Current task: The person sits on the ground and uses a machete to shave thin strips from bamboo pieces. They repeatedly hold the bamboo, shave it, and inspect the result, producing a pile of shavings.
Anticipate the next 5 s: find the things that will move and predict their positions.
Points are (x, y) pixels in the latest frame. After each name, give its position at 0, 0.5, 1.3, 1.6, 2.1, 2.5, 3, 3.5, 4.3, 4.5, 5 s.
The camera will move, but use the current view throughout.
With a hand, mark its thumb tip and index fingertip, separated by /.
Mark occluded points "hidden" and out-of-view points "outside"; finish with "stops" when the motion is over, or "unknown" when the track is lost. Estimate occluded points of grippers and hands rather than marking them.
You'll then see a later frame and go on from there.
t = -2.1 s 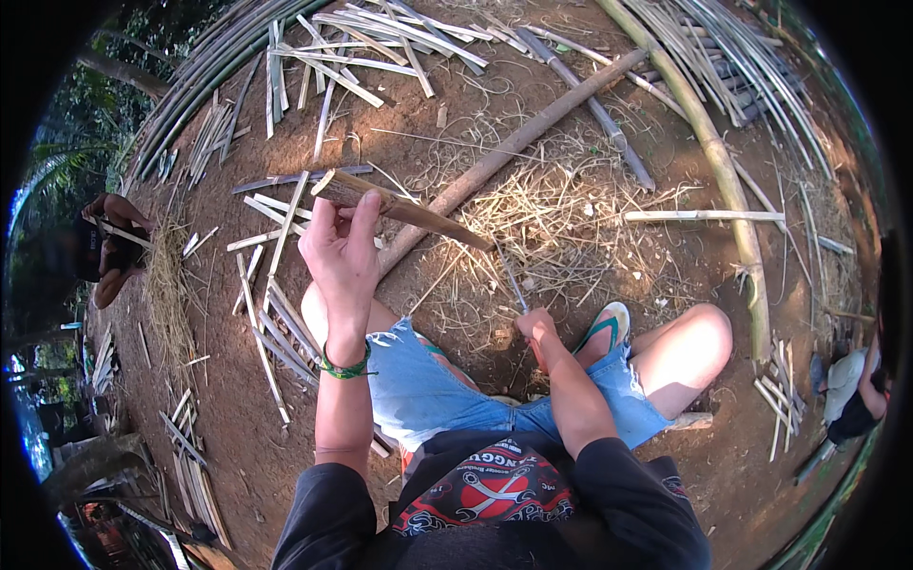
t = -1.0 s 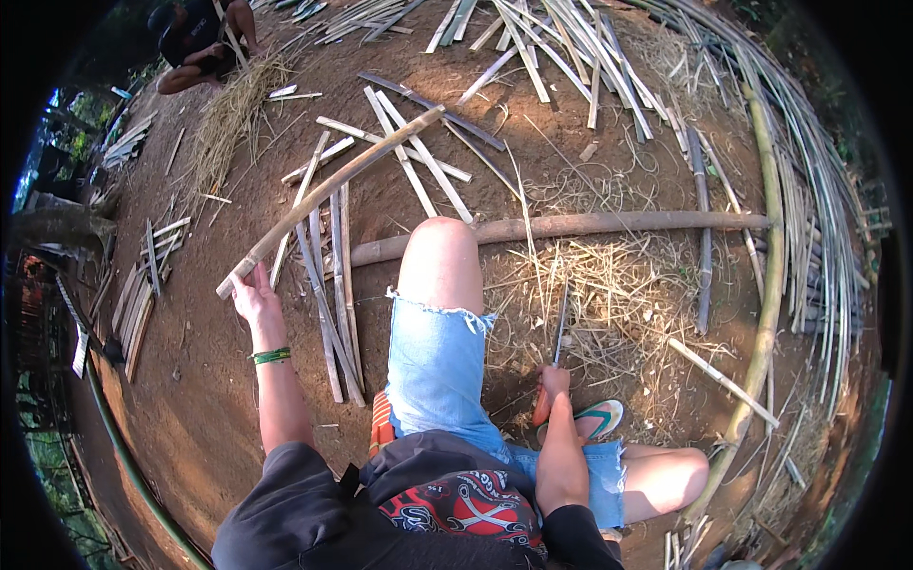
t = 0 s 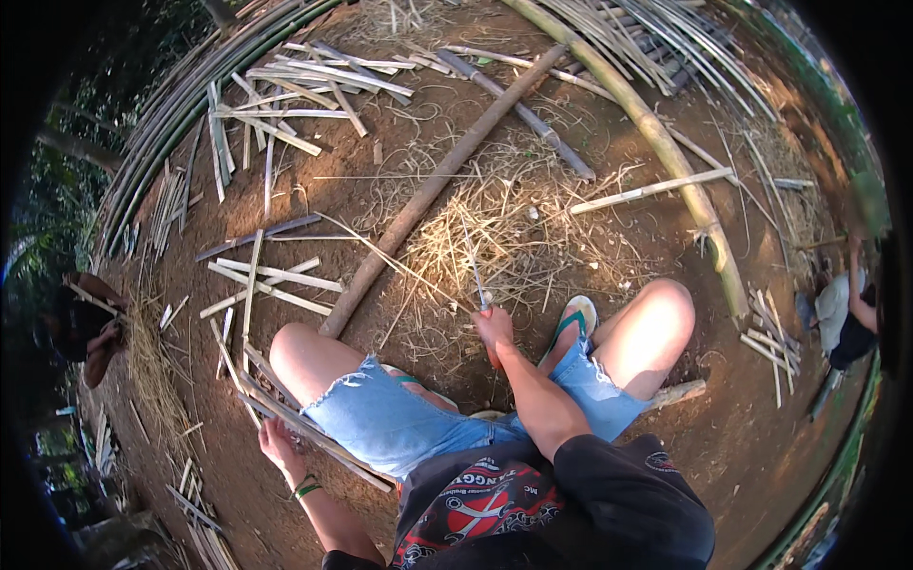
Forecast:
machete with orange handle: (481, 288) (579, 208) (634, 179) (616, 123) (522, 16) (476, 86) (424, 152) (519, 182) (499, 248) (497, 256) (500, 302)
pale bamboo slat: (652, 190) (652, 190) (643, 188) (611, 135) (516, 60) (473, 139) (388, 159) (380, 97) (363, 171) (361, 173) (403, 192)
left hand: (267, 421)/(268, 418) (366, 263)/(365, 242) (394, 279)/(388, 257) (409, 278)/(409, 253) (408, 246)/(409, 229) (260, 136)/(290, 140) (276, 71)/(292, 73) (393, 123)/(383, 116) (372, 154)/(364, 143) (334, 154)/(333, 137) (302, 182)/(303, 162)
right hand: (473, 314)/(481, 319) (556, 232)/(563, 235) (606, 199)/(613, 203) (596, 160)/(605, 157) (515, 60)/(531, 62) (485, 183)/(494, 169) (459, 234)/(462, 216) (509, 252)/(522, 257) (494, 299)/(504, 302) (488, 304)/(500, 309) (481, 328)/(483, 339)

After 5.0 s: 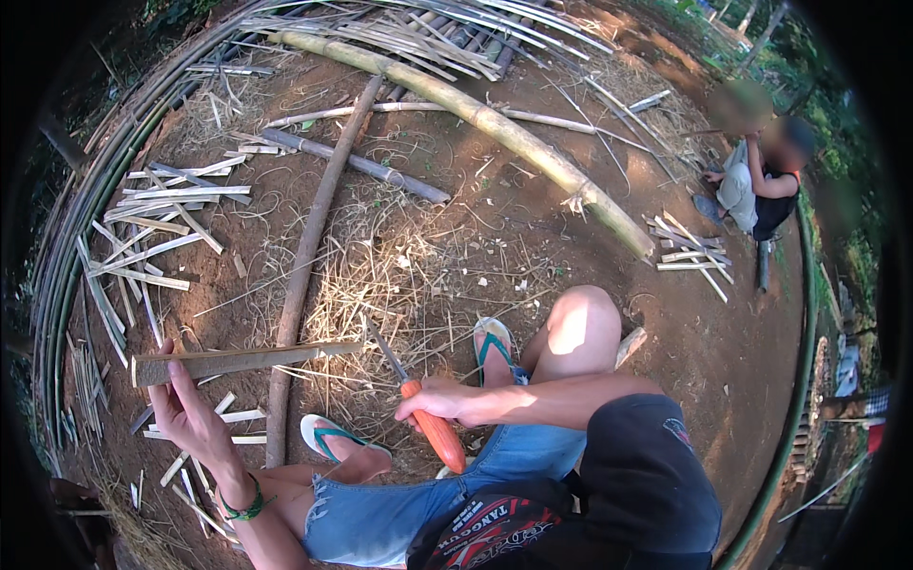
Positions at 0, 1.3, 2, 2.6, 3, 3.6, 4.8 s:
machete with orange handle: (404, 378) (377, 335) (364, 371) (298, 375) (272, 392) (271, 411) (201, 407)
pale bamboo slat: (245, 361) (242, 378) (204, 416) (218, 437) (238, 430) (249, 422) (257, 433)
left hand: (170, 366)/(164, 341) (163, 380)/(157, 372) (154, 457)/(174, 398) (190, 464)/(179, 445) (202, 459)/(198, 459) (203, 463)/(204, 472) (262, 457)/(224, 447)
right hand: (397, 412)/(406, 418) (406, 402)/(404, 382) (399, 429)/(421, 430) (354, 435)/(366, 455) (347, 461)/(363, 464) (351, 466)/(369, 461) (344, 507)/(366, 470)

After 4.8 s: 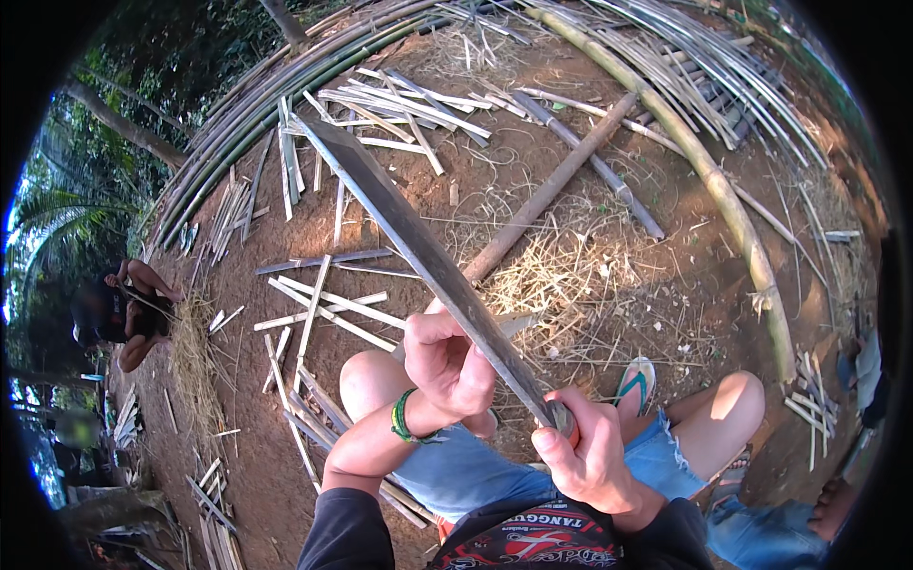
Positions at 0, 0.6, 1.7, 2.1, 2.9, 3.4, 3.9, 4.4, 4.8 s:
machete with orange handle: (435, 278) (422, 292) (524, 355) (515, 313) (498, 314) (493, 309) (511, 326) (456, 343) (456, 356)
pale bamboo slat: (502, 328) (498, 331) (555, 332) (544, 318) (550, 323) (548, 341) (541, 347) (529, 357) (527, 372)
left hand: (492, 351)/(453, 323) (489, 357)/(458, 330) (664, 220)/(657, 87) (493, 359)/(475, 309) (502, 342)/(490, 323) (504, 376)/(494, 358) (486, 377)/(478, 365) (461, 391)/(456, 383) (467, 405)/(459, 395)
right hand: (532, 434)/(546, 415) (514, 436)/(534, 416) (562, 433)/(564, 441) (564, 419)/(562, 426) (561, 431)/(559, 440) (551, 426)/(547, 431) (550, 411)/(555, 425) (532, 435)/(539, 439) (533, 439)/(539, 441)

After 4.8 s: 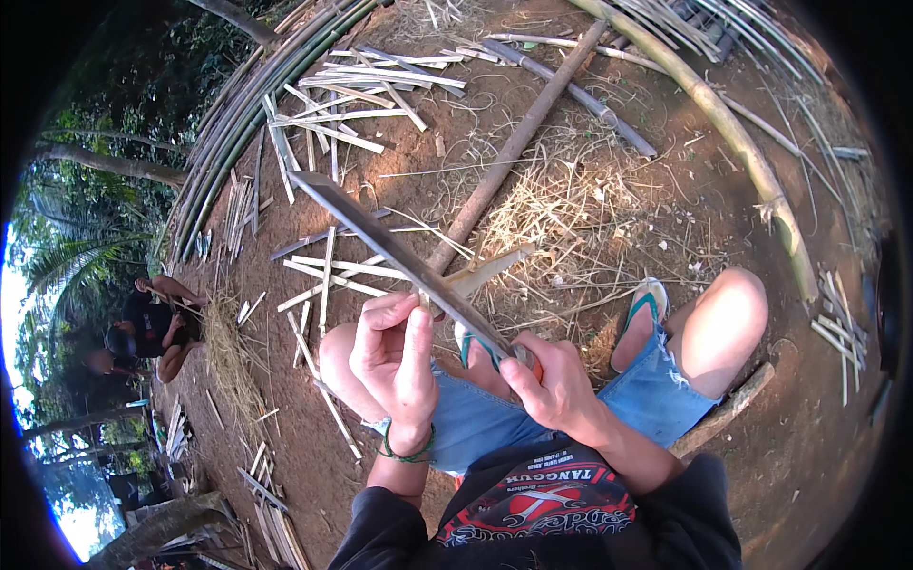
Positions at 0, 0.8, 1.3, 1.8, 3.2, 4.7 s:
machete with orange handle: (424, 278) (498, 260) (544, 290) (557, 292) (525, 280) (534, 292)
pale bamboo slat: (475, 276) (469, 253) (484, 250) (473, 242) (464, 243) (464, 250)
left hand: (420, 314)/(410, 304) (405, 291)/(397, 281) (411, 280)/(409, 272) (386, 273)/(383, 265) (367, 259)/(371, 232) (374, 263)/(380, 241)
right hand: (507, 353)/(523, 358) (526, 307)/(543, 334) (545, 296)/(553, 330) (556, 293)/(559, 326) (529, 300)/(533, 333) (536, 297)/(540, 329)

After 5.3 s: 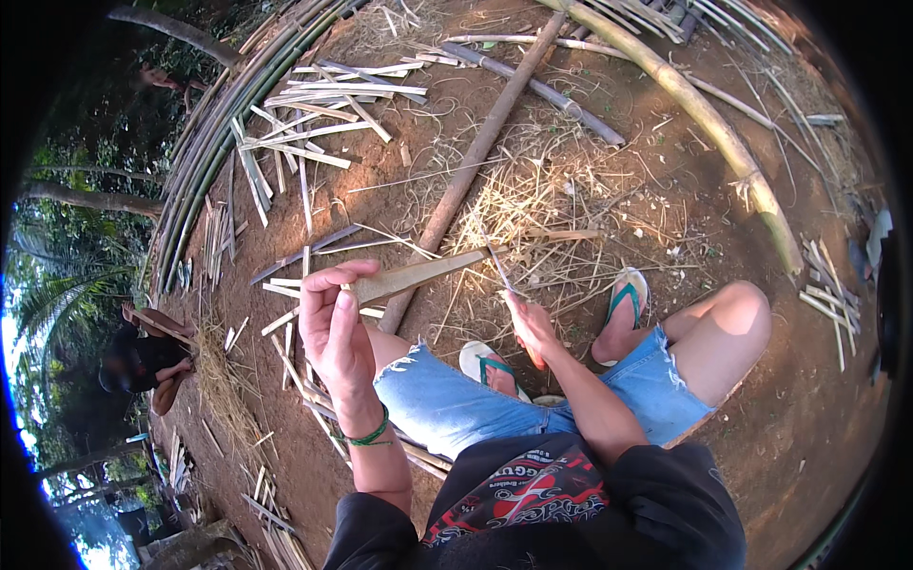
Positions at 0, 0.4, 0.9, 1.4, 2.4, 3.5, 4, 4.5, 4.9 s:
machete with orange handle: (511, 289) (432, 274) (454, 279) (496, 276) (462, 269) (483, 269) (525, 294) (487, 264) (451, 213)
pale bamboo slat: (421, 272) (423, 271) (420, 271) (414, 267) (407, 257) (404, 245) (401, 264) (396, 277) (432, 269)
left hand: (343, 291)/(344, 271) (350, 294)/(349, 275) (344, 292)/(343, 274) (334, 295)/(334, 278) (307, 280)/(313, 262) (298, 258)/(308, 240) (296, 294)/(310, 272) (319, 305)/(327, 296) (420, 287)/(399, 280)
right hand: (510, 292)/(521, 327) (475, 326)/(493, 342) (486, 324)/(503, 343) (503, 302)/(513, 330) (492, 300)/(510, 324) (507, 300)/(524, 321) (525, 295)/(525, 324) (498, 288)/(508, 325) (509, 339)/(497, 370)

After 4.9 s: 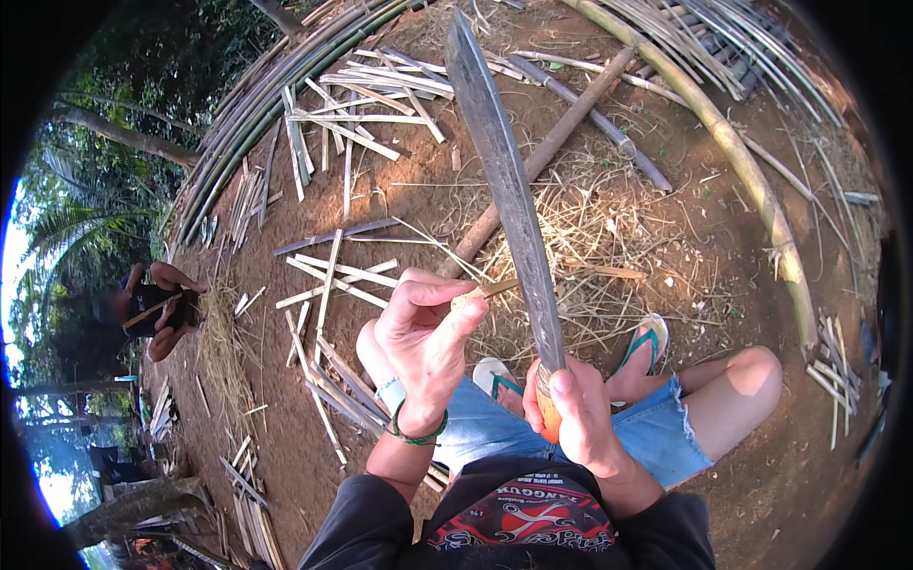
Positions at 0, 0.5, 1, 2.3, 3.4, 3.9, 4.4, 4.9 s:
machete with orange handle: (521, 235) (474, 256) (447, 355) (470, 368) (510, 336) (563, 316) (560, 303) (440, 315)
pale bamboo slat: (495, 288) (507, 303) (511, 324) (506, 341) (500, 349) (504, 344) (486, 312) (513, 313)
left hand: (481, 303)/(460, 292) (501, 332)/(473, 309) (502, 363)/(483, 325) (456, 442)/(410, 258) (487, 398)/(481, 397) (481, 401)/(472, 406) (448, 354)/(439, 350) (494, 357)/(484, 347)
right hand: (556, 370)/(532, 396) (571, 406)/(580, 407) (589, 442)/(616, 404) (593, 433)/(636, 429) (577, 380)/(613, 388) (591, 343)/(621, 371) (591, 347)/(616, 380) (557, 425)/(584, 409)

